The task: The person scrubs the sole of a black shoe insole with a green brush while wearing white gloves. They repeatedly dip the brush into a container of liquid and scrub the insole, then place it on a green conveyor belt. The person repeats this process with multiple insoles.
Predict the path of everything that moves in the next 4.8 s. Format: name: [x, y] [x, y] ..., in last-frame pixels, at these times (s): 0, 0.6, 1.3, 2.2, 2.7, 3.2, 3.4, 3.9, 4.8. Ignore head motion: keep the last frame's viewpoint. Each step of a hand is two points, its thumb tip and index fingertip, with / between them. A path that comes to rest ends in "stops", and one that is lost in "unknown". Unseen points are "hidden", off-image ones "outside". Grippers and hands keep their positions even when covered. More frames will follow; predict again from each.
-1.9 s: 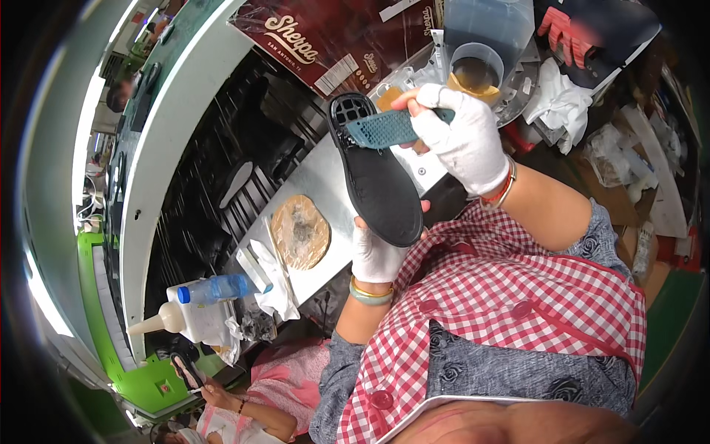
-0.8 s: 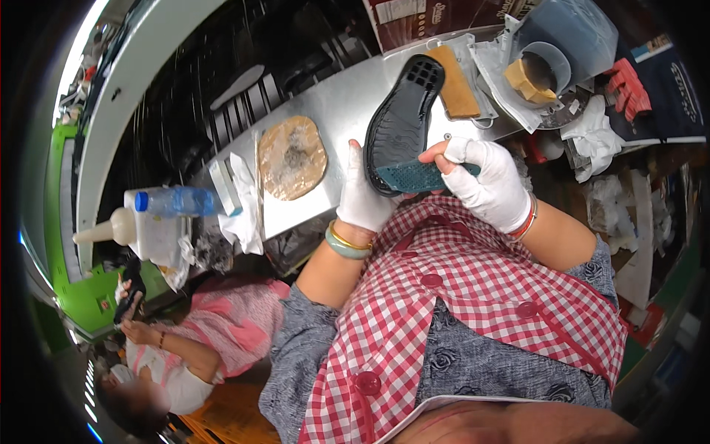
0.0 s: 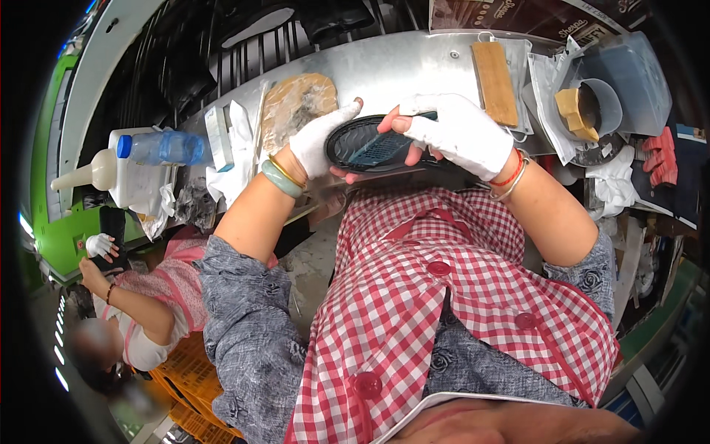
green brush: [383, 145] [427, 154] [436, 152] [565, 118] [522, 96] [527, 87] [539, 83] [456, 73] [430, 65]
black shoe sole: [390, 144] [404, 155] [430, 113] hidden hidden hidden hidden hidden hidden
black shoe sole: hidden hidden hidden hidden hidden hidden outside [421, 110] [410, 128]
left hand: [351, 93]/[380, 121] [368, 99]/[385, 137] [370, 95]/[412, 109] unknown
right hand: [395, 120]/[385, 131] [437, 130]/[429, 136] [451, 169]/[440, 154] [580, 158]/[582, 134] [543, 128]/[542, 105] [550, 124]/[554, 94] [560, 127]/[565, 98] [470, 110]/[470, 79] [428, 96]/[419, 79]

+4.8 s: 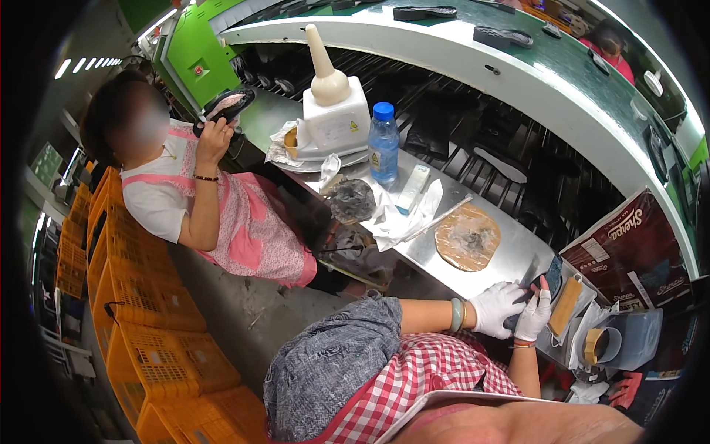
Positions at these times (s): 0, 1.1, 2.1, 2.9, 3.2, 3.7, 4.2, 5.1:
green brush: [551, 277] [551, 279] [588, 277] [554, 282] stops
left hand: [509, 329]/[523, 303] [508, 326]/[520, 304] [489, 287]/[509, 237] [514, 296]/[521, 285] [514, 307]/[519, 297] stops
right hand: [537, 292]/[540, 280] [537, 292]/[537, 280] [554, 298]/[575, 276] [533, 298]/[546, 281] stops

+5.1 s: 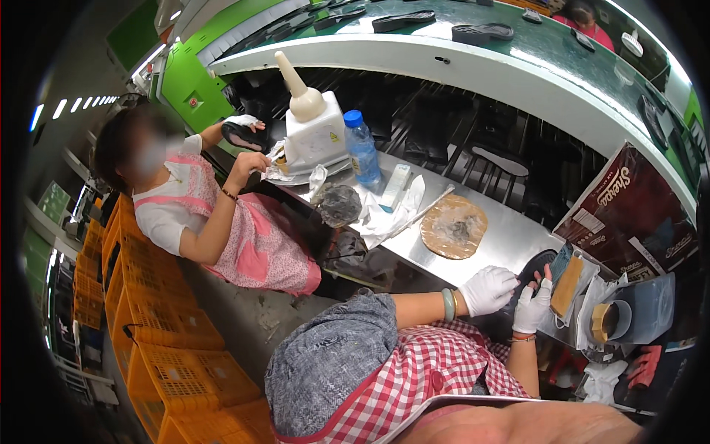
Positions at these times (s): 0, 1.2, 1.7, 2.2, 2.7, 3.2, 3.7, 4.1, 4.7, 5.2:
green brush: [558, 265] [558, 265] [580, 293] [624, 337] [618, 329] [613, 330] [568, 302] [555, 305] [539, 318] [532, 322]
black shoe sole: [528, 280] [529, 278] [532, 280] [515, 274] [534, 283] [538, 284] [537, 280] [537, 274] [539, 285] [525, 314]
left hand: [509, 294]/[515, 283] [510, 292]/[518, 276] [508, 311]/[524, 277] [501, 262]/[516, 278] [522, 274]/[532, 283] [525, 267]/[539, 281] [517, 255]/[536, 277] [513, 251]/[536, 266] [513, 252]/[543, 274] [527, 265]/[540, 300]
right hand: [533, 287]/[545, 268] [532, 288]/[546, 268] [563, 321]/[578, 302] [636, 345]/[633, 338] [629, 331]/[626, 326] [630, 337]/[624, 332] [588, 301]/[580, 296] [571, 304]/[566, 302] [553, 317]/[549, 315] [548, 314]/[539, 314]

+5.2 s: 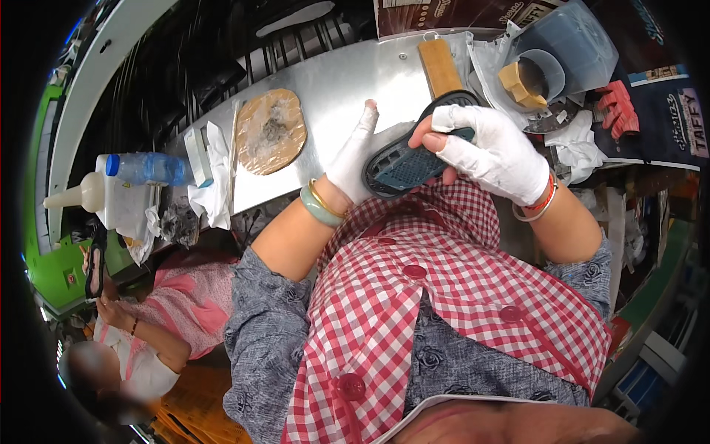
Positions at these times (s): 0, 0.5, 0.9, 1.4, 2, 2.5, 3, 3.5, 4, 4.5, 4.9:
green brush: [416, 166] [398, 170] [438, 176] [561, 91] [527, 103] [461, 105] [490, 78] [461, 113] [435, 149] [362, 144] [344, 123]
black shoe sole: [416, 147] [423, 179] [412, 181] [362, 105] [391, 88] [401, 87] [402, 97] [401, 97] [397, 107] [364, 151] [354, 142]
left hand: [363, 99]/[422, 118] [382, 103]/[428, 139] [372, 104]/[415, 162] [322, 107]/[349, 94] [364, 101]/[401, 94] [383, 106]/[427, 99] [390, 123]/[425, 108] [383, 118]/[423, 109] [356, 114]/[405, 116] [328, 115]/[364, 122] [316, 95]/[337, 126]
right hand: [429, 141]/[420, 147] [407, 142]/[400, 152] [458, 151]/[447, 158] [581, 87]/[570, 82] [565, 99]/[548, 96] [495, 95]/[477, 90] [519, 72]/[505, 66] [492, 99]/[474, 101] [458, 129]/[446, 137] [375, 117]/[363, 129] [356, 103]/[347, 113]

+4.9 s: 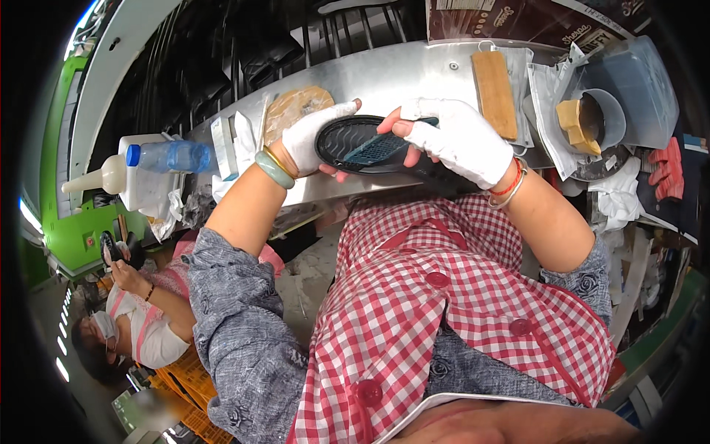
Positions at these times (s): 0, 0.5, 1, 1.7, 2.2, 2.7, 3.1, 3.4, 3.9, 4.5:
green brush: [380, 147] [416, 157] [459, 178] [459, 113] [564, 122] [501, 128] [598, 131] [602, 125] [593, 124] [515, 138]
black shoe sole: [388, 149] [389, 153] [392, 153] [402, 120] outside hidden hidden hidden hidden hidden
black shoe sole: hidden hidden hidden hidden hidden hidden hidden [416, 34] [468, 125] [469, 134]
left hand: [353, 102]/[372, 137] [359, 91]/[364, 131] [355, 96]/[362, 138] [352, 108]/[397, 119] outside unknown
right hand: [396, 129]/[385, 135] [438, 136]/[423, 138] [488, 162]/[474, 164] [480, 137]/[471, 120] [572, 171]/[571, 143] [517, 164]/[511, 143] [624, 154]/[617, 140] [625, 124]/[613, 116] [615, 120]/[604, 117] [554, 128]/[533, 126]

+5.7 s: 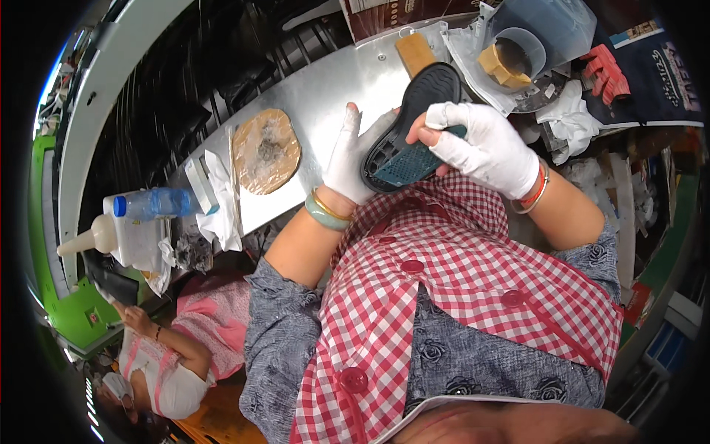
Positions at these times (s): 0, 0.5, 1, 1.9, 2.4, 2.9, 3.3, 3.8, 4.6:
green brush: [413, 163] [389, 172] [444, 162] [523, 72] [427, 108] [449, 79] [457, 60] [428, 135] [331, 156]
black shoe sole: [410, 128] [408, 177] [400, 173] [378, 96] [399, 85] [411, 94] [416, 104] [402, 99] [344, 157]
left hand: [345, 104]/[408, 110] [361, 106]/[417, 137] [353, 121]/[397, 147] [332, 120]/[370, 107] [352, 118]/[403, 103] [369, 138]/[408, 110] [375, 148]/[411, 123] [344, 129]/[400, 118] [310, 128]/[347, 133]
right hand: [421, 136]/[414, 143] [384, 144]/[386, 151] [469, 131]/[459, 139] [556, 68]/[542, 66] [460, 88]/[440, 90] [482, 65]/[463, 62] [486, 46]/[466, 46] [454, 108]/[436, 115] [332, 131]/[331, 142]

